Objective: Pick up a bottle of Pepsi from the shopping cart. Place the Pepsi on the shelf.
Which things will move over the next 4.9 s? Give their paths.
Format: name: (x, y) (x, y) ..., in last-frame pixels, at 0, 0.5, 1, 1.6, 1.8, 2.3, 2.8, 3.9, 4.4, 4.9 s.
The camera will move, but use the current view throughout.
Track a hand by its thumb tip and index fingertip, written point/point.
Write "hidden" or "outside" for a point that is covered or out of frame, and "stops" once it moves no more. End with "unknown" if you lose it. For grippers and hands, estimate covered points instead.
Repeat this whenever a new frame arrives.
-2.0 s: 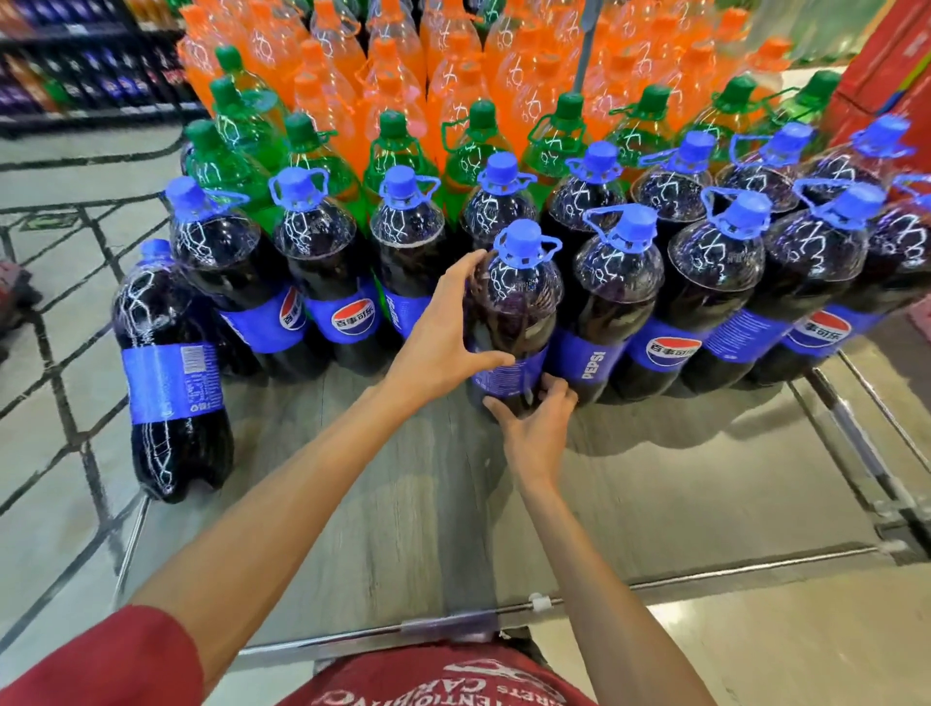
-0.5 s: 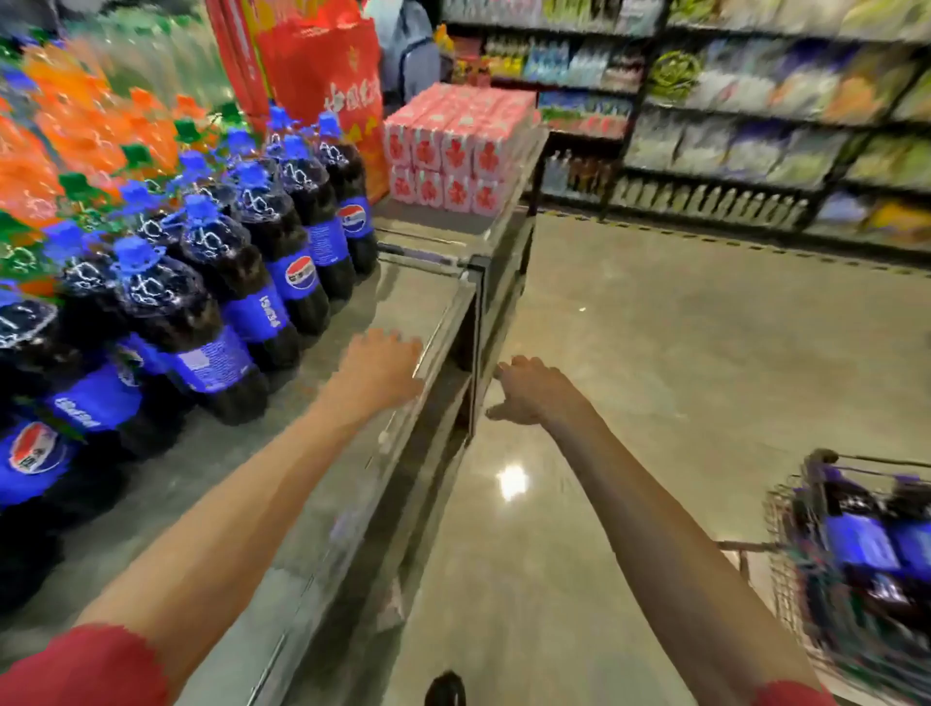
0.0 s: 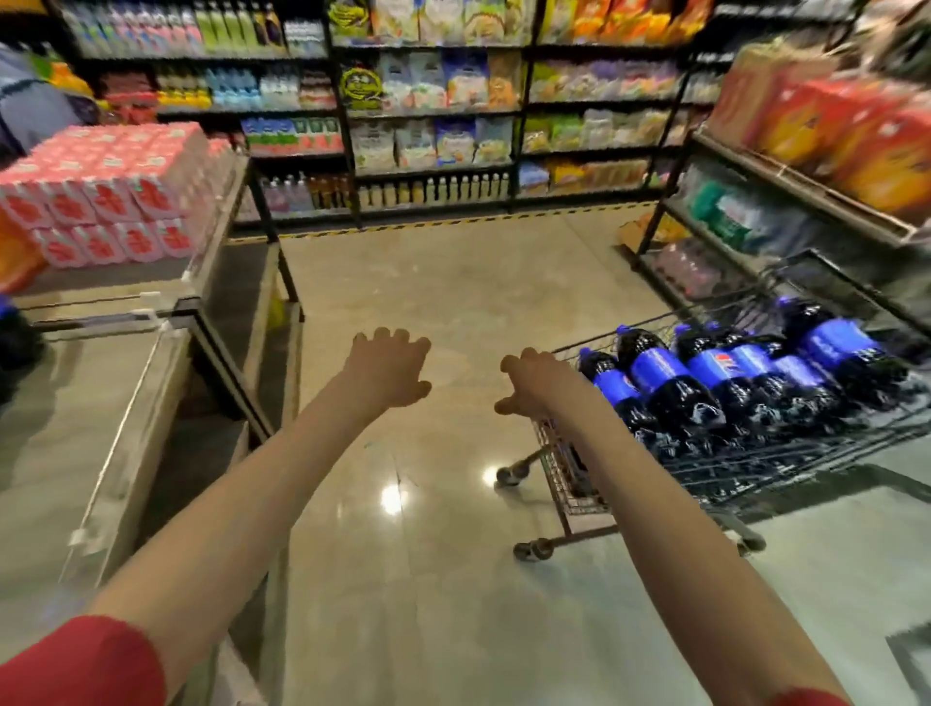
large Pepsi bottle: (841, 346) (841, 346) (841, 346) (841, 346) (841, 346) (841, 346) (829, 349) (859, 341) (907, 329) (891, 352)
left hand: (430, 384)/(419, 348) (671, 399)/(658, 374) (781, 370)/(765, 352) (822, 342)/(807, 331) (833, 336)/(815, 326) (830, 316)/(806, 311) (831, 305)/(781, 309) (879, 300)/(819, 284) outside/(879, 261) outside/(873, 299)
right hand: (495, 405)/(507, 366) (755, 425)/(763, 397) (845, 425)/(852, 408) (876, 375)/(879, 364) (885, 359)/(887, 349) (882, 353)/(877, 340) (851, 352)/(861, 340) (883, 364)/(864, 341) outside/(887, 339) (907, 404)/(874, 354)

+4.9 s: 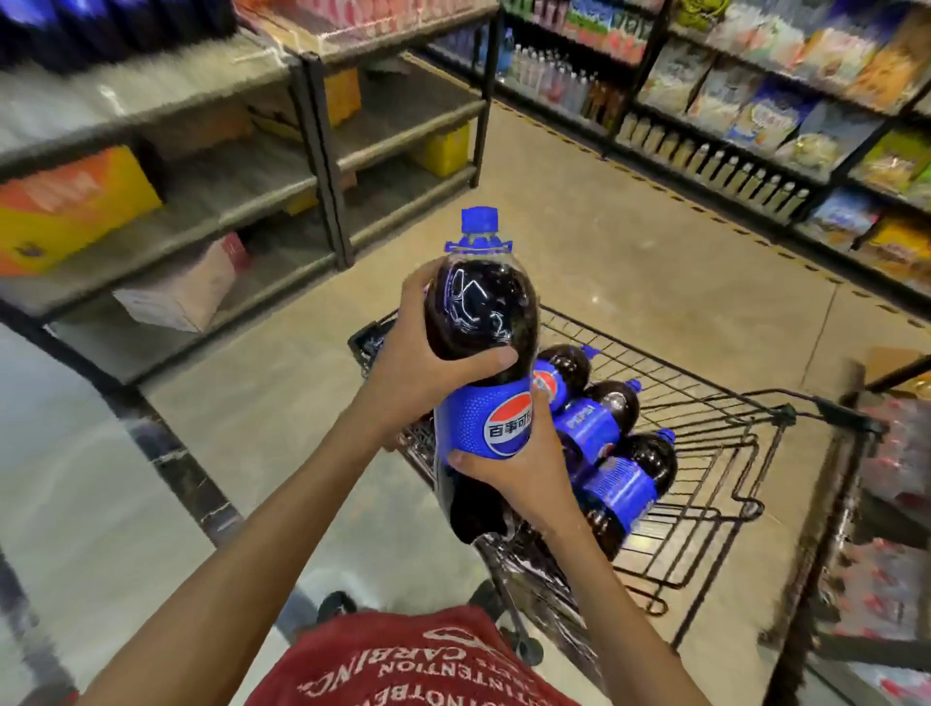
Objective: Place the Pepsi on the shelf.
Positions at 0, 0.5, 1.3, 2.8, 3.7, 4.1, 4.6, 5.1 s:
large Pepsi bottle: (484, 387) (93, 340) outside outside outside outside outside outside
left hand: (511, 358)/(457, 266) (72, 298)/outside outside outside outside outside outside outside
right hand: (454, 461)/(499, 396) (70, 427)/(140, 337) outside outside outside outside/(4, 10) outside outside

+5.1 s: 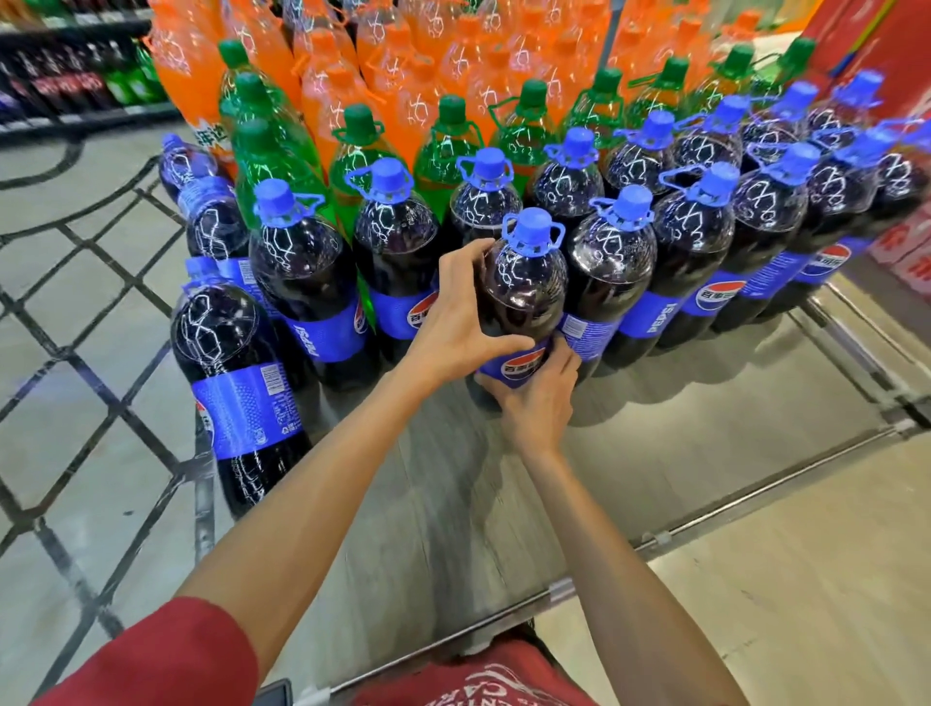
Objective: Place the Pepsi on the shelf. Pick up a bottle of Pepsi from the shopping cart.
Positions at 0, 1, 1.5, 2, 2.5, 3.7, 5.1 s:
left hand: (527, 345)/(485, 248) (558, 461)/(562, 403) outside outside unknown
right hand: (477, 376)/(554, 335) (607, 485)/(644, 443) outside outside unknown

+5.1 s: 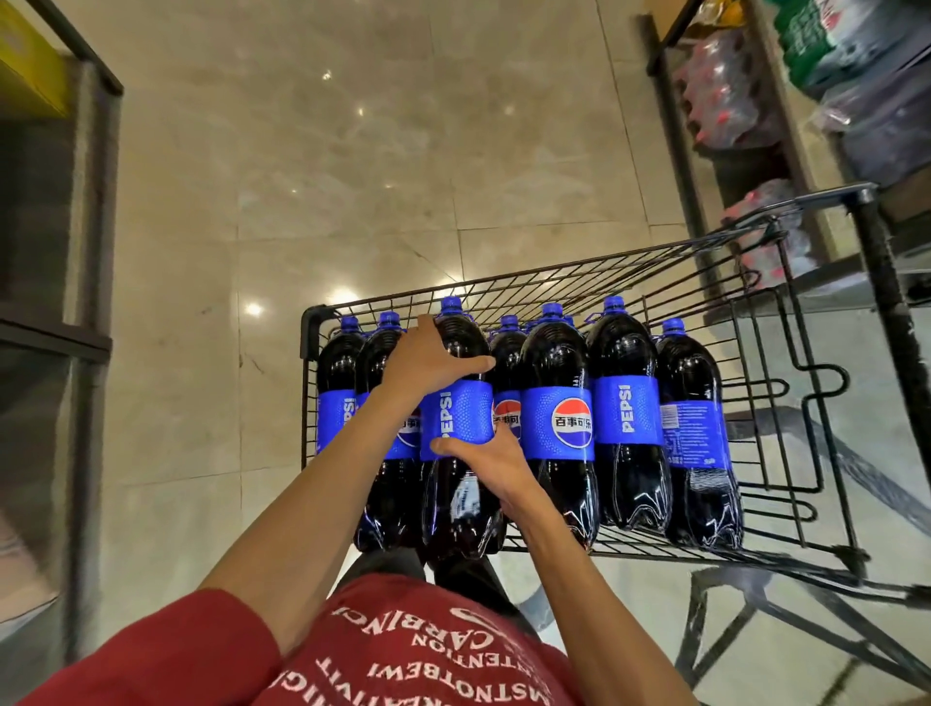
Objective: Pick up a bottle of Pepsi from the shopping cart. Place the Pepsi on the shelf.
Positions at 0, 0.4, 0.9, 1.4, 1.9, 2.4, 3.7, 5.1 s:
large Pepsi bottle: (458, 422) (453, 422) (379, 445) (169, 636) outside outside hidden hidden
left hand: (501, 361)/(438, 328) (470, 355)/(425, 309) (361, 383)/(274, 357) (138, 614)/outside outside unknown
right hand: (430, 449)/(448, 430) (426, 457)/(447, 435) (380, 521)/(401, 429) outside/(217, 567) outside outside outside outside

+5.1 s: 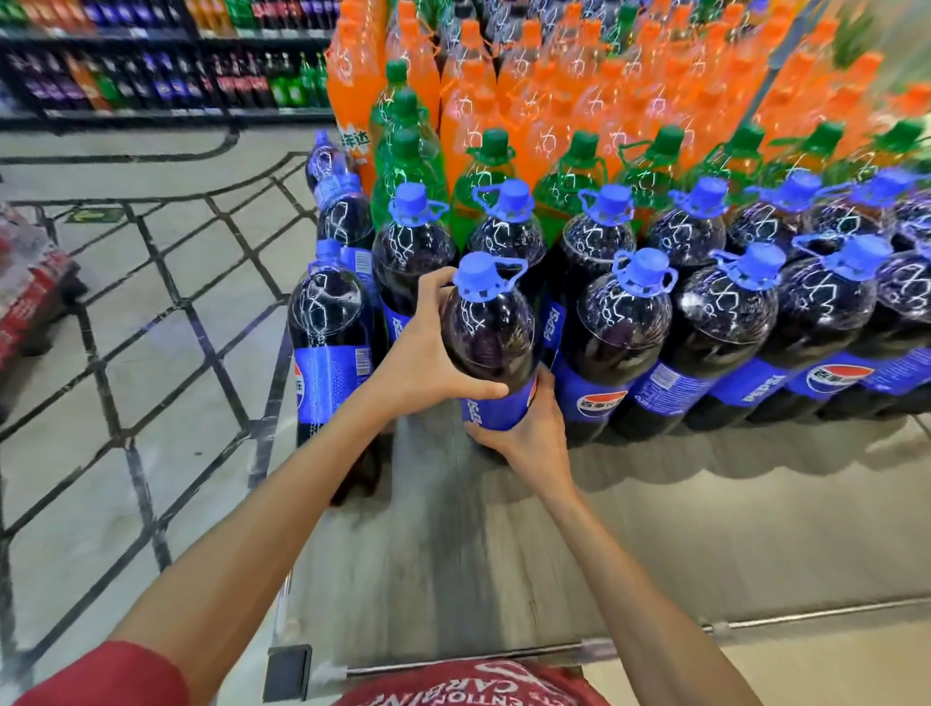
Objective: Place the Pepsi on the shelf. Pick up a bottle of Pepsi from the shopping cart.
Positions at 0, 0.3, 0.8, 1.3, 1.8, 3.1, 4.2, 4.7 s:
large Pepsi bottle: (493, 354) (495, 347) (509, 343) (511, 341) (514, 342) hidden hidden hidden
left hand: (501, 392)/(463, 283) (504, 385)/(466, 276) (524, 386)/(490, 270) (519, 387)/(494, 271) (522, 389)/(483, 300) outside unknown
right hand: (465, 425)/(525, 364) (465, 411)/(532, 357) (481, 412)/(549, 373) (486, 418)/(541, 390) (495, 419)/(543, 387) outside unknown

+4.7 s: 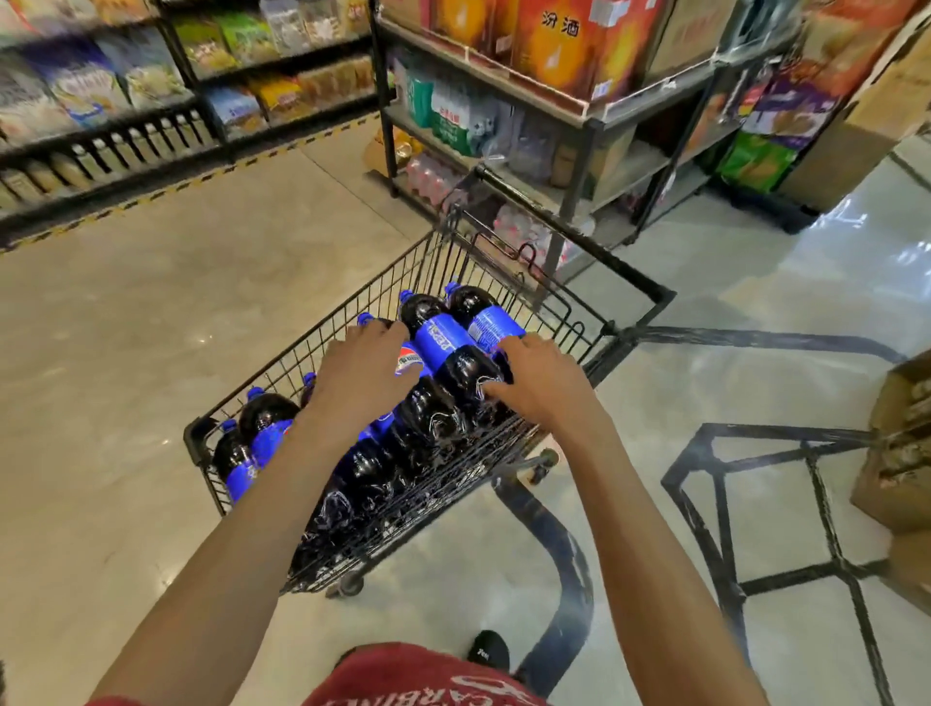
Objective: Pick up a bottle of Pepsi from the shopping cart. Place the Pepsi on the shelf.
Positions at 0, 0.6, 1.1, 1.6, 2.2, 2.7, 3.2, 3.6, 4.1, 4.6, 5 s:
large Pepsi bottle: (410, 373) (410, 373) (410, 373) (406, 381) (398, 386) (389, 387) (380, 403) (352, 477) outside outside hidden
left hand: (416, 364)/(400, 337) (395, 348)/(372, 331) (392, 345)/(353, 332) (411, 328)/(359, 330) (393, 337)/(340, 330) (382, 341)/(325, 332) (360, 350)/(280, 369) (324, 430)/(215, 515) outside unknown
right hand: (485, 384)/(506, 351) (456, 361)/(462, 333) (424, 378)/(427, 355) (406, 379)/(423, 358) (395, 402)/(414, 384) (392, 409)/(399, 390) (403, 425)/(384, 407) (410, 493)/(355, 470) outside outside outside

